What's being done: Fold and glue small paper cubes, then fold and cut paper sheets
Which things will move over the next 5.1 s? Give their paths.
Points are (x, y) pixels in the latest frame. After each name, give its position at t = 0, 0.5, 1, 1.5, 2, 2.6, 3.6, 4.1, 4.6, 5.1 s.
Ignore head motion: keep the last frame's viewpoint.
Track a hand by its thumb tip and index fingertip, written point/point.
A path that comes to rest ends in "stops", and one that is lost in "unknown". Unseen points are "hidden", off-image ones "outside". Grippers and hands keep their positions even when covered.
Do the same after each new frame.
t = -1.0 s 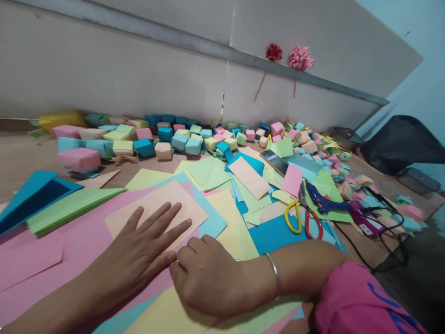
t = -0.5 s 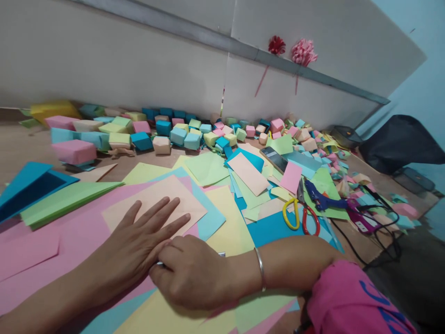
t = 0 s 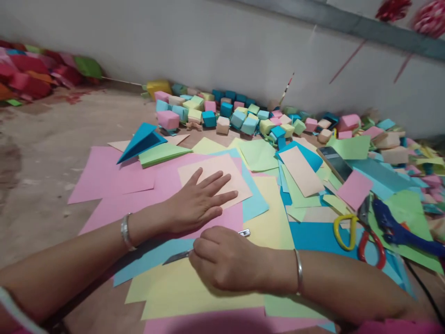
peach paper sheet: (217, 182) (218, 185) (216, 183) (233, 174) (237, 173) (234, 168) (229, 182) (200, 184) (196, 201) (201, 181)
silver craft knife: (207, 247) (256, 179) (316, 213) stops
left hand: (223, 209)/(239, 195) (203, 165)/(208, 152) (199, 159)/(206, 153) (205, 174)/(204, 155) (210, 171)/(207, 164) (204, 163)/(199, 159) (173, 145)/(206, 142) (195, 177)/(209, 151) (189, 191)/(178, 179) (196, 196)/(213, 183)
right hand: (198, 253)/(205, 259) (266, 186)/(259, 183) (239, 199)/(232, 201) (263, 183)/(264, 186) (267, 181)/(268, 173) (277, 173)/(278, 174) (248, 191)/(248, 190) (220, 183)/(221, 187) (231, 209)/(206, 213) (234, 180)/(234, 189)

